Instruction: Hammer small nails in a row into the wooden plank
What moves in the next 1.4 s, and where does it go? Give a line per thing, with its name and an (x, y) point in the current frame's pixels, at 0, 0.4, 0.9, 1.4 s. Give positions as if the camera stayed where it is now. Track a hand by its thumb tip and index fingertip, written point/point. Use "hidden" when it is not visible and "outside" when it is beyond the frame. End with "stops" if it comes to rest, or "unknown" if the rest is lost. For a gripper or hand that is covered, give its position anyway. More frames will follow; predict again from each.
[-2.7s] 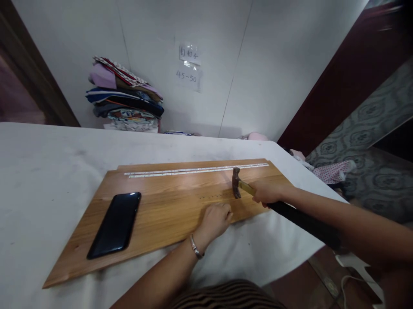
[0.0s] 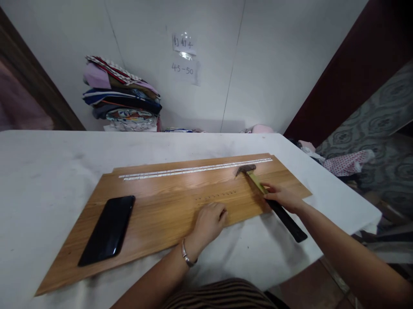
claw hammer with yellow and black handle: (270, 200) (265, 215) stops
left hand: (224, 214)/(224, 216) (203, 203)/(204, 204) (195, 202)/(196, 203) (193, 196)/(194, 199)
right hand: (264, 196)/(258, 184) (235, 193)/(233, 194) (238, 183)/(240, 186) (216, 200)/(215, 201)

